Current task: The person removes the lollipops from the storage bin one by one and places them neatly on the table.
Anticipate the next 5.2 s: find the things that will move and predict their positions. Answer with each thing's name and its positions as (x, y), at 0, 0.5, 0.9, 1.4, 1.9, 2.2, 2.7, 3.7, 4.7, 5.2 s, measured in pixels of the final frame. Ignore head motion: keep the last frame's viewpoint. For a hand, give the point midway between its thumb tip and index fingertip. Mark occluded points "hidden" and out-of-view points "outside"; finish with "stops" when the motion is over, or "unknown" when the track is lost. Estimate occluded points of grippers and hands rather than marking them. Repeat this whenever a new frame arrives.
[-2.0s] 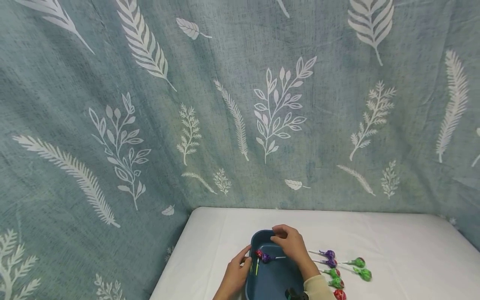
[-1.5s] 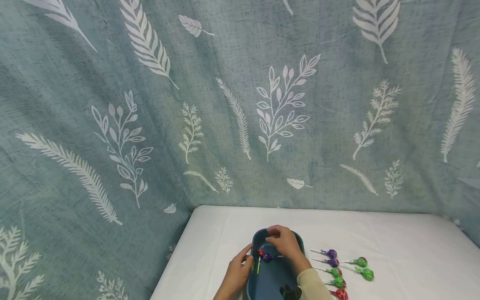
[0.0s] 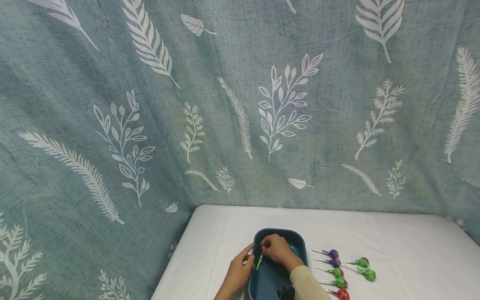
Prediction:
red lollipop with yellow stick: (263, 248) (271, 244) (275, 239) (280, 237) (286, 238) (291, 238) (303, 239) (335, 245) (360, 261) (371, 270)
right hand: (267, 245) (274, 242) (277, 238) (282, 235) (287, 235) (291, 235) (303, 235) (333, 240) (357, 254) (366, 264)

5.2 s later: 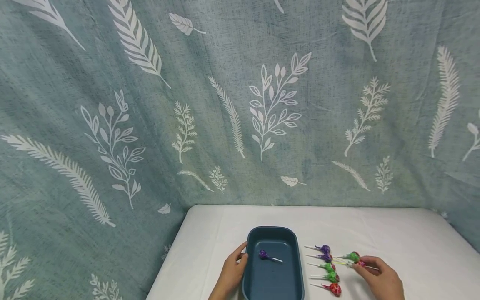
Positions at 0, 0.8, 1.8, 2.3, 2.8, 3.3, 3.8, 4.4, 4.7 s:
red lollipop with yellow stick: (361, 263) (369, 275) (364, 278) stops
right hand: (357, 258) (364, 271) unknown

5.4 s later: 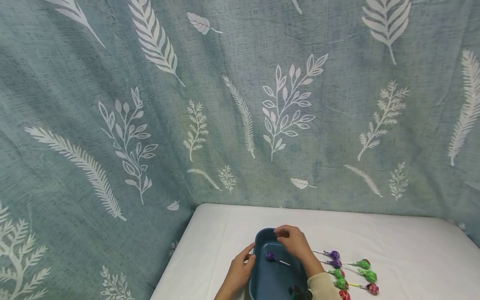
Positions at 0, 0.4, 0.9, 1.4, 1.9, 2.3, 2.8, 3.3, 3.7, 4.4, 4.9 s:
purple lollipop with white stick: (270, 257) (270, 257) (271, 257) (272, 257) (272, 256) (274, 251) (278, 244) (287, 240) (297, 239) (317, 243) (333, 250)
right hand: (281, 233) (280, 242) (278, 251) (278, 254) (276, 253) (277, 248) (280, 241) (289, 237) (299, 236) (317, 239) (333, 245)

